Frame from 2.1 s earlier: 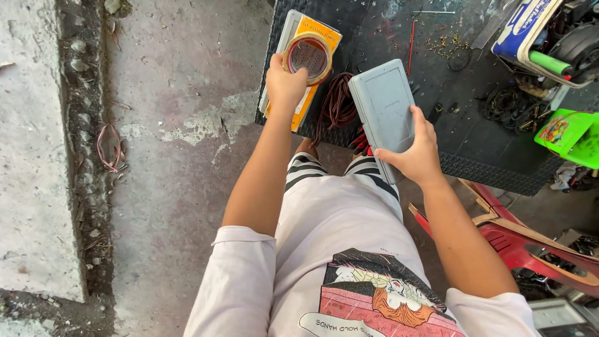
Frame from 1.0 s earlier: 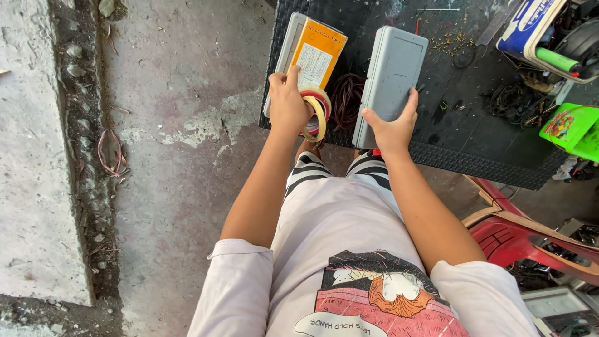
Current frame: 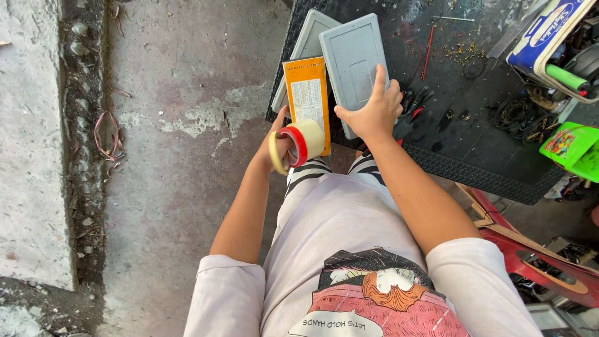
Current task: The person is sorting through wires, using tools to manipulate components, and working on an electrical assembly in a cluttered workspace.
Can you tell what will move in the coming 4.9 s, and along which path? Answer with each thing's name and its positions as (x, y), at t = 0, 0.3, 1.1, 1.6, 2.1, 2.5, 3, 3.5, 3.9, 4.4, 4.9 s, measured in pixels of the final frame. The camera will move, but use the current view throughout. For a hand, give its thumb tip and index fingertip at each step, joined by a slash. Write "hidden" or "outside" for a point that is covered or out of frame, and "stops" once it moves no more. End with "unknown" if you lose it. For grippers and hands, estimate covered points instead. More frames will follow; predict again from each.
stack of tape rolls: (298, 144) (294, 153) (231, 163) (270, 128) (266, 106) (286, 112) (315, 103) (319, 50) (319, 49) (322, 45) (322, 44)
grey plastic case: (356, 70) (346, 61) (314, 67) (335, 45) (294, 45) (296, 50) (296, 39) (337, 63) (338, 55) stops
orange periodic table packet: (307, 101) (301, 102) (227, 101) (299, 75) (317, 70) (322, 69) (323, 56) (314, 91) stops
black and red work gloves: (410, 110) (410, 110) (410, 110) (410, 110) (410, 110) (410, 110) (410, 110) (410, 110) (410, 110) (381, 118) (384, 111)
left hand: (298, 144)/(286, 105) (299, 137)/(283, 108) (246, 147)/(225, 101) (289, 110)/(280, 71) (278, 54)/(265, 50) (302, 94)/(283, 65) (304, 86)/(315, 73) (311, 32)/(322, 10) (313, 36)/outside (328, 33)/outside (377, 132)/(392, 120)
right hand: (337, 108)/(383, 66) (326, 100)/(370, 59) (310, 96)/(348, 71) (321, 87)/(324, 85) (308, 90)/(320, 91) (315, 81)/(337, 81) (331, 83)/(323, 78) (326, 93)/(327, 88) (351, 108)/(349, 119) (375, 128)/(381, 130) (374, 134)/(370, 130)

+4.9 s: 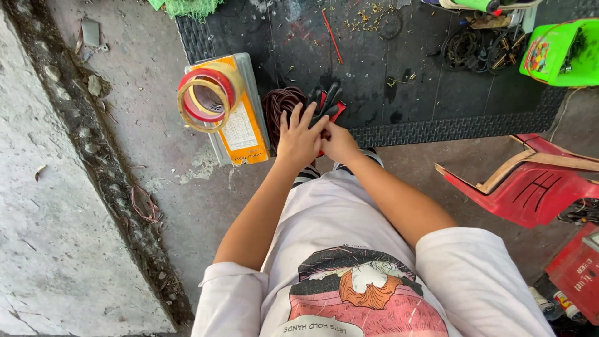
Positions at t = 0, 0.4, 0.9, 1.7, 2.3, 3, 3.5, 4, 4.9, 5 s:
thin red straw: (332, 36) (331, 32) (329, 40) (340, 72) (215, 105) hidden hidden (334, 71) (329, 74) (329, 74)
left hand: (317, 136)/(326, 119) (319, 139)/(324, 120) (324, 105)/(325, 94) (331, 72)/(329, 75) (237, 121)/(157, 123) (243, 94)/(172, 83) (325, 80)/(313, 73) (356, 96)/(359, 88) (321, 78)/(320, 78) (321, 79)/(319, 78)
right hand: (323, 135)/(319, 131) (339, 62)/(343, 58) (341, 62)/(343, 62) (357, 76)/(356, 72) (240, 104)/(232, 105) outside (367, 17)/(371, 22) outside (458, 65)/(459, 66) (450, 85)/(450, 86)

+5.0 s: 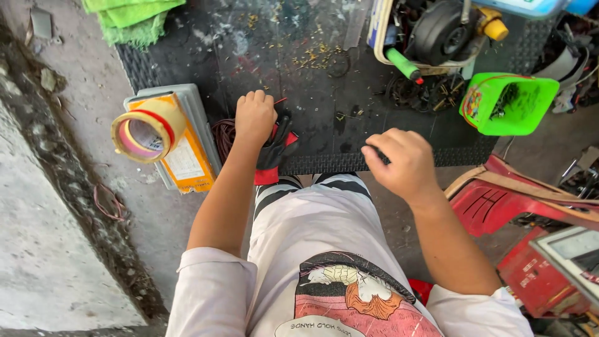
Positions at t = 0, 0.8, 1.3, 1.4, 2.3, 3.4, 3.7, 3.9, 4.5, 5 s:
thin red straw: (279, 101) (393, 18) (379, 25) (377, 26) (358, 35) hidden hidden hidden hidden hidden
round black electrical component: (445, 92) (445, 92) (445, 92) (445, 92) (445, 92) (379, 141) (357, 145) (345, 150) (230, 191) (180, 170)
left hand: (269, 107)/(266, 107) (398, 20)/(408, 13) (396, 18)/(401, 18) (398, 20)/(402, 19) (375, 93)/(372, 76) (374, 128)/(369, 121) (362, 144)/(345, 126) (345, 149)/(333, 129) (226, 195)/(214, 193) (181, 180)/(160, 177)
right hand: (367, 144)/(368, 144) (405, 140)/(406, 135) (406, 135)/(407, 130) (407, 136)/(407, 131) (445, 114)/(436, 119) (385, 156)/(388, 163) (365, 162)/(373, 166) (356, 167)/(376, 142) (233, 191)/(220, 171) (182, 170)/(180, 157)

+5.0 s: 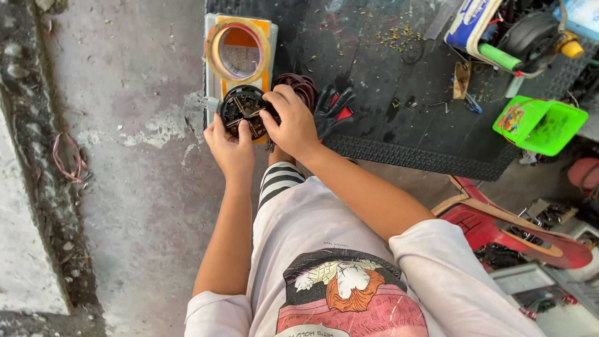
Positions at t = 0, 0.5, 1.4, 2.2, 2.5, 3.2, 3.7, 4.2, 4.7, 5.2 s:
brown sandpaper scrap: (461, 80) (461, 80) (449, 129) (540, 119) (521, 82) (508, 77) (504, 75) (500, 73) (496, 71) (482, 84)
blue and white tub of parts: (510, 30) (510, 30) (510, 30) (510, 30) (510, 30) (519, 31) (520, 31) (519, 31) (512, 39) (510, 45)
left hand: (243, 123)/(216, 115) (237, 119)/(210, 111) (477, 132)/(465, 113) (452, 98)/(442, 112) (467, 65)/(451, 57) (483, 48)/(476, 37) (482, 49)/(474, 37) (477, 50)/(472, 37) (478, 42)/(497, 15) (478, 54)/(500, 29)
right hand: (262, 108)/(264, 93) (414, 101)/(416, 102) (489, 138)/(486, 131) (589, 137)/(582, 139) (581, 91)/(586, 96) (565, 74)/(566, 76) (565, 64)/(572, 67) (549, 62)/(569, 56) (542, 73)/(546, 50) (518, 88)/(525, 57)

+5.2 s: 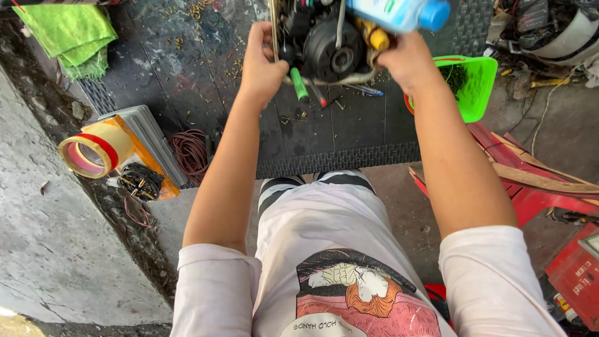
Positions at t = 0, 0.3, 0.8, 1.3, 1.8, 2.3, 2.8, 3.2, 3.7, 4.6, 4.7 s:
brown sandpaper scrap: (374, 58) (374, 122) hidden hidden hidden hidden hidden hidden hidden hidden hidden
blue and white tub of parts: (328, 32) (334, 83) (341, 193) (403, 188) (434, 162) (430, 153) stops
multicolored wire harness: hidden (319, 50) (298, 126) (342, 125) (353, 120) (348, 112) (401, 148) (484, 193) (474, 210) (438, 164) (432, 168)
left hand: (285, 62)/(282, 34) (278, 129)/(280, 98) (299, 215)/(300, 191) (356, 214)/(358, 192) (392, 195)/(390, 173) (331, 121)/(326, 114) (396, 167)/(393, 130) (424, 218)/(438, 198) (446, 193)/(463, 183) (409, 177)/(429, 173) (397, 179)/(409, 174)
right hand: (376, 63)/(371, 27) (368, 127)/(370, 83) (372, 213)/(374, 186) (431, 210)/(436, 187) (466, 180)/(469, 156) (467, 177)/(475, 153) (530, 237)/(536, 235) (419, 224)/(448, 211) (477, 226)/(491, 209) (448, 169)/(452, 162) (449, 167)/(455, 162)

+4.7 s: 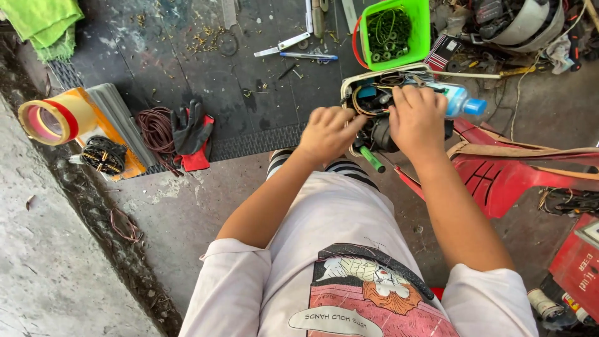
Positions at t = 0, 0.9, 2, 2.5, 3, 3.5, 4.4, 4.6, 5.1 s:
multicolored wire harness: (376, 99) (394, 100) stops
folding metal feeler gauge: (283, 45) (274, 79) (274, 111) (282, 115) (266, 126) hidden hidden hidden hidden
short black stick: (287, 71) (287, 71) (287, 71) (287, 71) (287, 71) (287, 71) (272, 81) (256, 88) (255, 111)
left hand: (350, 123)/(359, 113) (246, 80)/(255, 81) (269, 123)/(275, 115) (279, 124)/(282, 119) (270, 131)/(273, 122) (263, 116)/(264, 109) (269, 83)/(276, 81) (252, 91)/(262, 90) (249, 112)/(256, 108)
right hand: (394, 98)/(398, 92) (286, 105)/(284, 77) (275, 119)/(279, 113) (278, 127)/(283, 119) (256, 140)/(260, 128) (354, 123)/(358, 125) (298, 77)/(298, 69) (309, 85)/(305, 77) (309, 98)/(306, 89)

